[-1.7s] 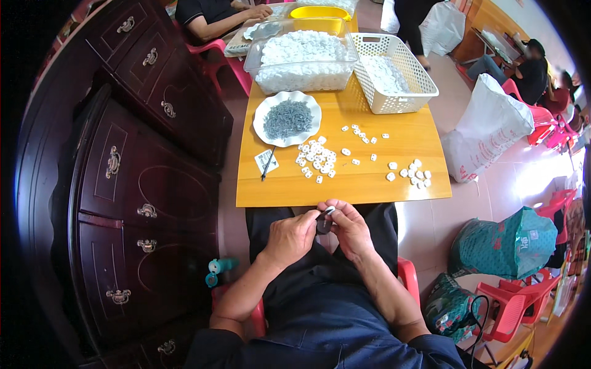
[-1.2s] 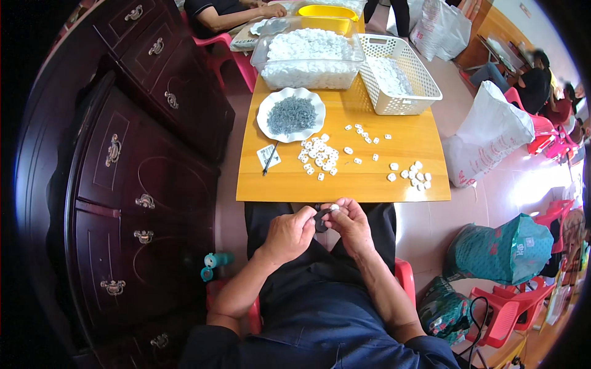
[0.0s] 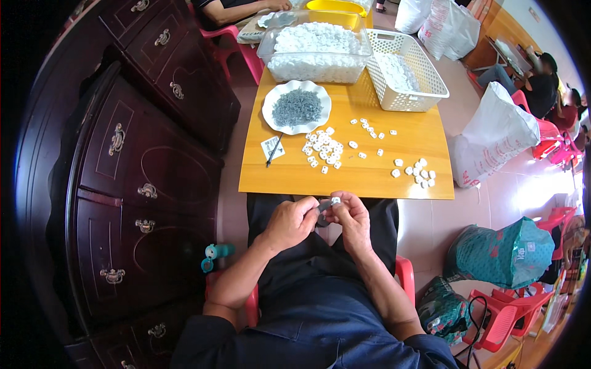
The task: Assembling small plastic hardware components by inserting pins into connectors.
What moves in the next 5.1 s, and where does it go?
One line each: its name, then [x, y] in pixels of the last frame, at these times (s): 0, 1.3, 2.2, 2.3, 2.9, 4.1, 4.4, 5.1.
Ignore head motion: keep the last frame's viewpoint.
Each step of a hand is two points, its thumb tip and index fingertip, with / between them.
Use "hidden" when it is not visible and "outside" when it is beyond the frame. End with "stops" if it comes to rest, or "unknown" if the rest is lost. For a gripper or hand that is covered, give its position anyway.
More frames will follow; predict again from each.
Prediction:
teal-handled utility knife: [320, 207] [329, 196] hidden hidden hidden [348, 188] [346, 186] [343, 190]
white plastic connector body: [335, 201] [345, 193] [362, 183] [362, 183] [364, 175] [360, 182] [359, 182] [354, 187]
left hand: [317, 209]/[314, 213] [329, 198]/[330, 203] [348, 193]/[348, 189] [348, 193]/[349, 189] [354, 186]/[350, 188] [342, 190]/[339, 189] [340, 189]/[339, 188] [339, 191]/[337, 193]
right hand: [338, 203]/[333, 195] [347, 194]/[339, 188] [364, 183]/[358, 180] [364, 183]/[359, 180] [364, 177]/[364, 174] [362, 184]/[356, 182] [361, 184]/[356, 180] [357, 187]/[351, 186]

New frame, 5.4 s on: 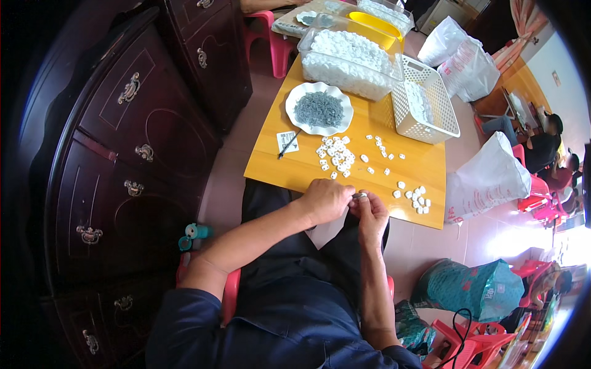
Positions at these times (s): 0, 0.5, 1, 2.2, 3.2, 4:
teal-handled utility knife: [354, 196] hidden hidden [339, 184] [344, 195] [354, 192]
left hand: [350, 198]/[344, 198] [353, 196]/[351, 194] [354, 193]/[351, 190] [344, 188]/[338, 185] [340, 198]/[334, 198] [345, 199]/[339, 197]

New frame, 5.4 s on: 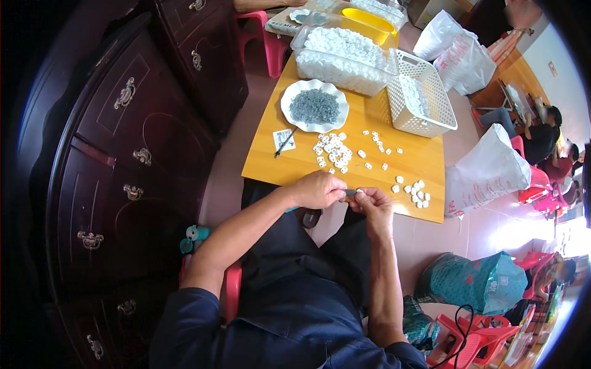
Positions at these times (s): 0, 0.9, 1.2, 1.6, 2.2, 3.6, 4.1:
teal-handled utility knife: [346, 192] [355, 187] [357, 185] [352, 192] hidden [347, 189] [344, 190]
white plastic connector body: [358, 191] [365, 183] [368, 183] [363, 190] [362, 185] [358, 188] [354, 191]
left hand: [342, 196]/[336, 197] [350, 191]/[346, 191] [352, 189]/[345, 190] [348, 194]/[342, 193] [352, 191]/[346, 192] [342, 190]/[335, 192] [339, 192]/[331, 193]

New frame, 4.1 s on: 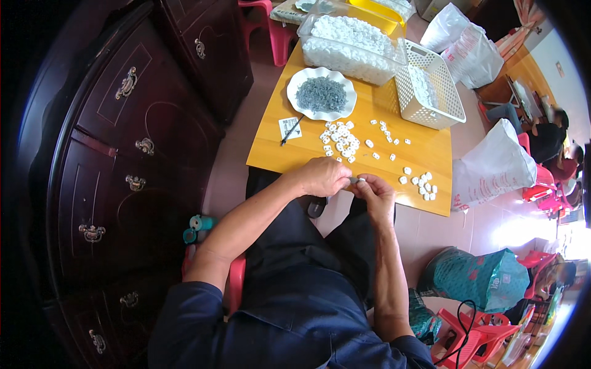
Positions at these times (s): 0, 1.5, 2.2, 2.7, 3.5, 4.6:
teal-handled utility knife: [351, 180] [328, 251] [310, 260] [257, 91] [287, 70] [292, 76]
white plastic connector body: [361, 181] [364, 170] [362, 170] [363, 169] [362, 171] [344, 196]
left hand: [346, 182]/[338, 182] [336, 221]/[341, 228] [304, 262]/[311, 255] [255, 93]/[258, 88] [285, 71]/[284, 65] [341, 194]/[338, 197]
right hand: [360, 182]/[359, 177] [369, 169]/[366, 171] [366, 170]/[363, 172] [370, 169]/[364, 172] [369, 169]/[361, 172] [356, 196]/[348, 196]

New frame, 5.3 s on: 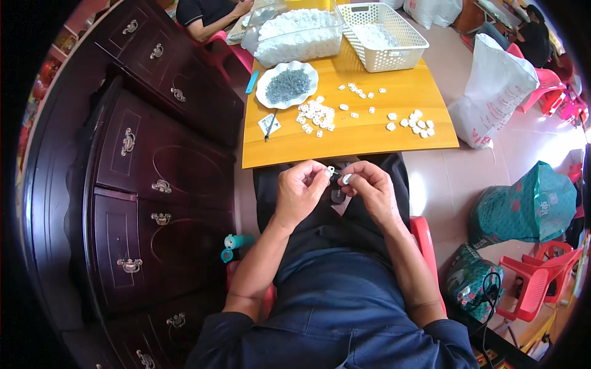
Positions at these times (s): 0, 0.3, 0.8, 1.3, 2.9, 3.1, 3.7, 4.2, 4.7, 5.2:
white plastic connector body: [347, 178] [344, 184] [342, 186] [337, 187] hidden [334, 198] [334, 192] [333, 191] stops
small white plastic insert: [330, 171] [331, 179] [329, 181] [332, 185] [330, 196] [322, 195] [320, 192] [322, 192] stops
left hand: [326, 171]/[328, 174] [327, 180]/[328, 182] [325, 183]/[324, 185] [331, 188]/[330, 192] [327, 200]/[327, 196] [318, 192]/[318, 192] [316, 189]/[318, 189] [318, 190]/[318, 190] [318, 191]/[318, 191] [323, 194]/[322, 191]
right hand: [350, 176]/[343, 174] [349, 183]/[341, 179] [347, 185]/[340, 182] [338, 191]/[336, 190] [333, 199]/[332, 203] [332, 203]/[332, 193] [338, 195]/[335, 185] [338, 194]/[333, 182] [335, 194]/[332, 185] [336, 194]/[331, 186]

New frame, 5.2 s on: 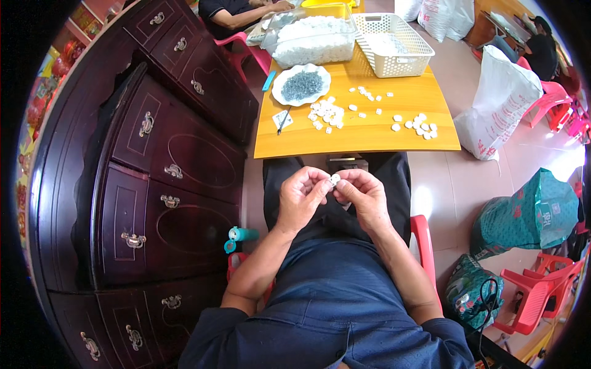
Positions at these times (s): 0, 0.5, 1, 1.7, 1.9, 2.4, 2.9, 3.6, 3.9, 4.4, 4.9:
white plastic connector body: [334, 180] [333, 184] [331, 188] [332, 172] [329, 174] [329, 174] [331, 173] [327, 177] [328, 177] [334, 174] [350, 169]
small white plastic insert: [331, 182] [332, 185] [330, 188] [331, 172] [328, 174] [328, 174] [330, 172] [327, 177] [328, 177] [334, 174] [350, 169]
left hand: [329, 182]/[328, 179] [329, 190]/[330, 174] [328, 192]/[332, 177] [331, 176]/[331, 168] [330, 180]/[330, 162] [331, 180]/[331, 165] [329, 181]/[331, 164] [327, 184]/[331, 171] [329, 184]/[332, 172] [336, 183]/[336, 172] [352, 174]/[354, 168]
right hand: [341, 183]/[337, 176] [341, 184]/[337, 180] [341, 186]/[337, 182] [339, 172]/[336, 171] [336, 171]/[334, 171] unknown

